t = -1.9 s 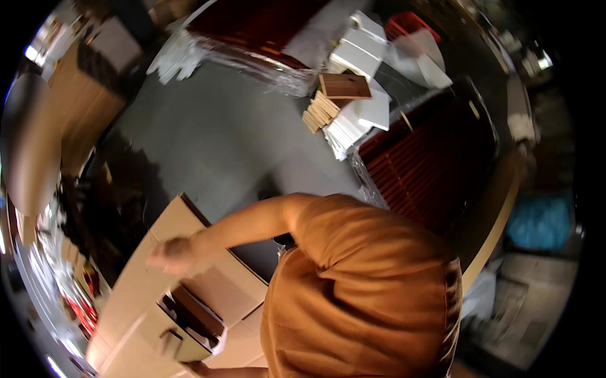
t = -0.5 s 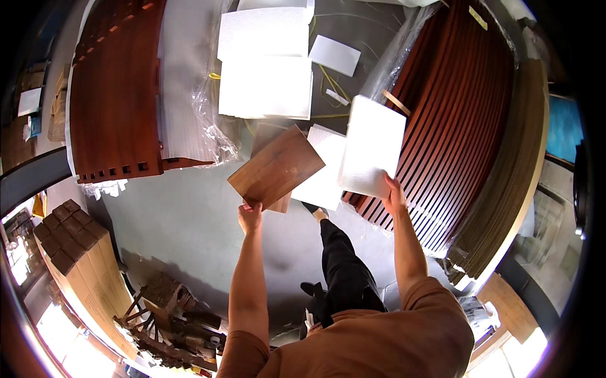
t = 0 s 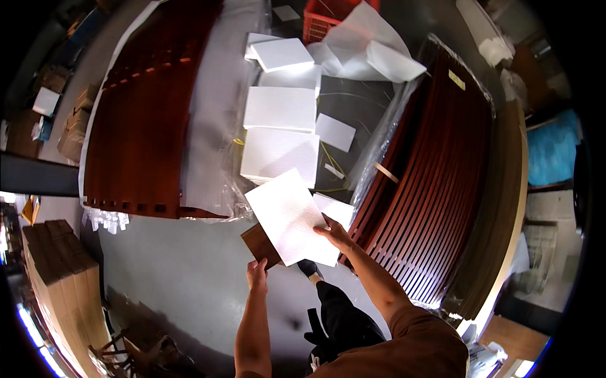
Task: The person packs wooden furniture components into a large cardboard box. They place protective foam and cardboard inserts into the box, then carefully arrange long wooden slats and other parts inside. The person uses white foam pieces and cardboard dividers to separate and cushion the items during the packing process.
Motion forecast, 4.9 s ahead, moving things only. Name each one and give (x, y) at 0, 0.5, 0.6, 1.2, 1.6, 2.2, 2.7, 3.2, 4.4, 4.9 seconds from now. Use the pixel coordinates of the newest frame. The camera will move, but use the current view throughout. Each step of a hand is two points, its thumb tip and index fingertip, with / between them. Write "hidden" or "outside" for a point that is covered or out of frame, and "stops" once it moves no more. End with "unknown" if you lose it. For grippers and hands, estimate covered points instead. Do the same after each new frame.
small brown wooden board: (261, 244) outside outside outside outside outside outside outside hidden hidden
white rectangular foam pad: (292, 217) outside outside hidden hidden hidden hidden hidden hidden hidden
left hand: (264, 259)/(259, 260) (234, 363)/(232, 357) outside outside outside outside stops
right hand: (314, 228)/(317, 215) (244, 308)/(237, 294) (217, 348)/(209, 333) outside outside outside outside outside outside outside

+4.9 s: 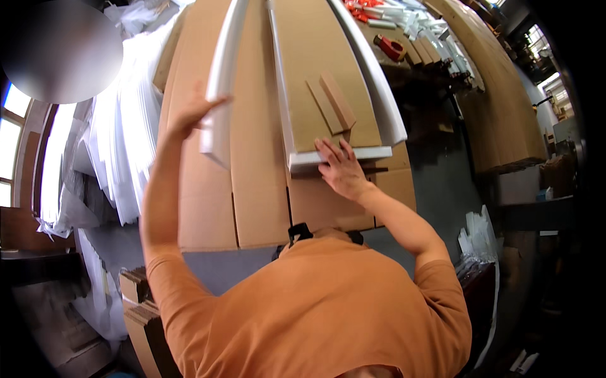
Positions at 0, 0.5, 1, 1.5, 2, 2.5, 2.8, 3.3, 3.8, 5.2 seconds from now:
small brown wooden board: (327, 171) (331, 174) (321, 177) (319, 175) (324, 173) (323, 176) (321, 179) (321, 176) (342, 171) (346, 166)
long white foam strip: (222, 71) (272, 80) (275, 86) (278, 89) (278, 89) (278, 90) (280, 92) (279, 97) (279, 102) (274, 89)
cardboard corner protector: (334, 103) (334, 103) (334, 103) (334, 103) (334, 103) (334, 103) (334, 103) (334, 103) (334, 103) (328, 115)
left hand: (226, 97)/(198, 87) (281, 120)/(277, 110) (282, 120)/(275, 110) (289, 126)/(282, 119) (283, 126)/(284, 124) (283, 141)/(288, 145) (298, 173)/(283, 144) (295, 172)/(287, 140) (295, 168)/(291, 140) (319, 107)/(325, 100)
right hand: (326, 172)/(326, 168) (327, 173)/(327, 172) (323, 175)/(322, 172) (322, 175)/(319, 171) (317, 173)/(312, 165) (317, 181)/(313, 173) (317, 182)/(313, 178) (324, 175)/(321, 169) (331, 179)/(326, 173) (302, 177)/(288, 155)

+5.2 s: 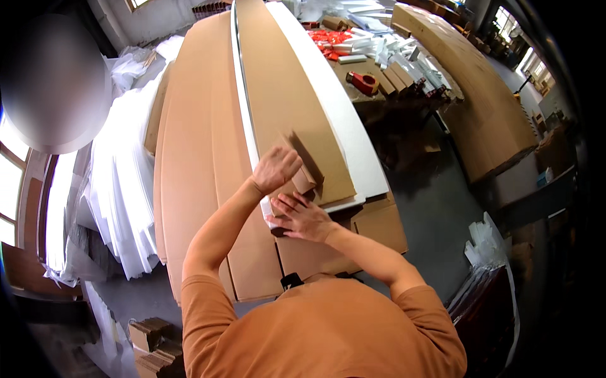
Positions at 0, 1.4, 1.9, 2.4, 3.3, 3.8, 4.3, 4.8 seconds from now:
small brown wooden board: (327, 219) hidden (318, 227) (319, 226) (312, 222) (327, 220) stops
white rectangular foam pad: (327, 208) hidden (326, 209) (327, 208) (314, 213) (321, 211) stops
cardboard corner protector: (301, 175) (267, 224) (266, 222) (273, 227) (273, 231) (272, 234) hidden hidden
large unfolded cardboard box: (225, 151) (225, 151) (225, 151) (225, 151) (225, 151) (230, 187) (206, 218) (214, 216)
left hand: (293, 167)/(297, 159) (272, 233)/(267, 214) (271, 232)/(264, 206) (276, 230)/(267, 209) (287, 236)/(269, 212) (182, 251)/(163, 259) (137, 256)/(141, 250) (264, 243)/(256, 218)

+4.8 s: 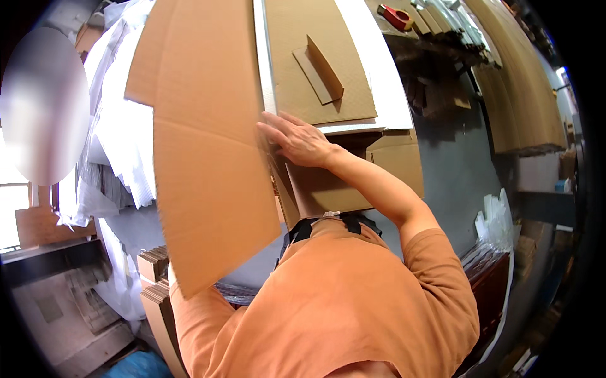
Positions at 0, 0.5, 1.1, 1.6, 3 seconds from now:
small brown wooden board: (346, 141) (312, 150) (323, 148) (311, 149) (308, 149)
white rectangular foam pad: (336, 129) (352, 131) stops
long white foam strip: (379, 61) (379, 61) (379, 61) (380, 44) (374, 43)
cardboard corner protector: (318, 71) (318, 71) (400, 88) (394, 99) (374, 132)
large unfolded cardboard box: (213, 123) (223, 102) (224, 58) (222, 34) (217, 35)
left hand: (267, 157)/(262, 129) (299, 157)/(298, 136) (279, 147)/(287, 134) (256, 141)/(274, 140) (260, 142)/(280, 140)
right hand: (280, 150)/(261, 123) (277, 116)/(275, 92) (408, 81)/(406, 85) (406, 92)/(400, 95) (379, 143)/(374, 119)

